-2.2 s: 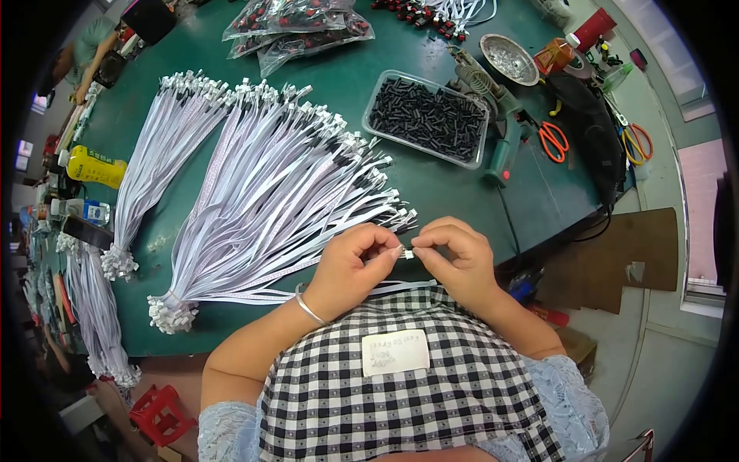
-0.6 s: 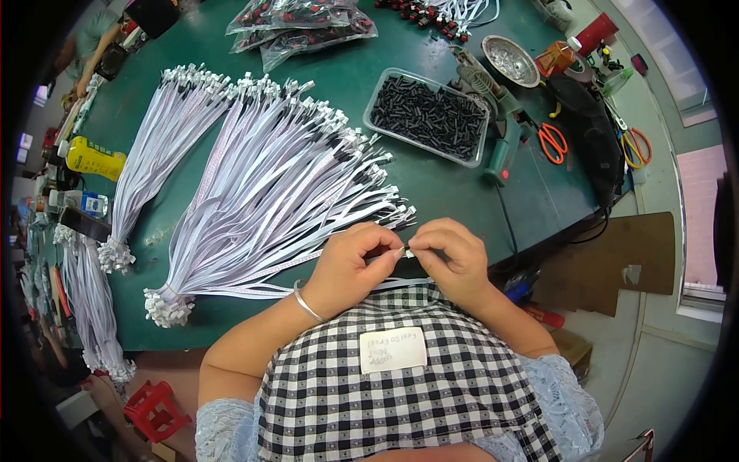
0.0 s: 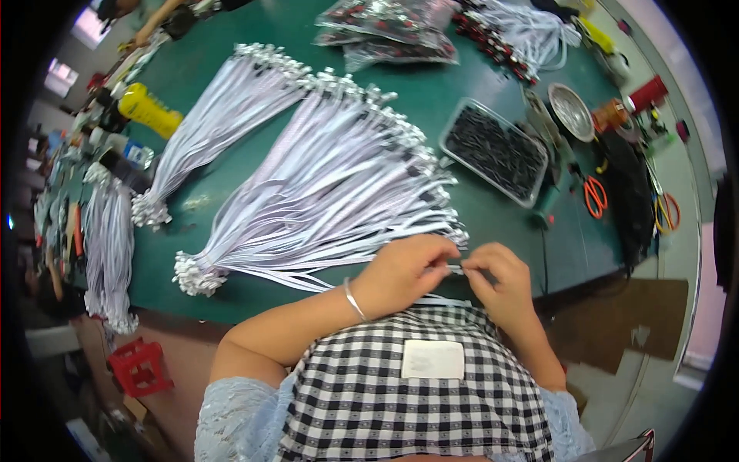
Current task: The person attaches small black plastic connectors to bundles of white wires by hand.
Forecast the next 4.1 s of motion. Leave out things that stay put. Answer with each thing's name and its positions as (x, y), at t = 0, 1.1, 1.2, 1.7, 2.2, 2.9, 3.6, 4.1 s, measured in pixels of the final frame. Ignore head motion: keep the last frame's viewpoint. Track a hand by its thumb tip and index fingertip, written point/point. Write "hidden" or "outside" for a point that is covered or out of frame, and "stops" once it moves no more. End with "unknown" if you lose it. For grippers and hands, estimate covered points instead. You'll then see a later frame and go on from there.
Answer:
white wire with white plug: (455, 269) (442, 279) (436, 276) (451, 266) (444, 286) (467, 282) (448, 264) (440, 266)
small black plastic connector sleeve: hidden hidden hidden hidden hidden hidden (466, 243) (452, 252)
left hand: (444, 272)/(451, 253) (434, 280)/(453, 258) (435, 281)/(451, 258) (429, 271)/(438, 259) (420, 299)/(432, 292) (455, 289)/(466, 278) (440, 269)/(437, 263) (440, 270)/(445, 265)
right hand: (466, 272)/(465, 264) (450, 279)/(450, 273) (445, 279)/(445, 273) (510, 183)/(509, 170) (498, 158)/(494, 153) (503, 162)/(504, 157) (488, 242)/(491, 231) (455, 256)/(455, 247)

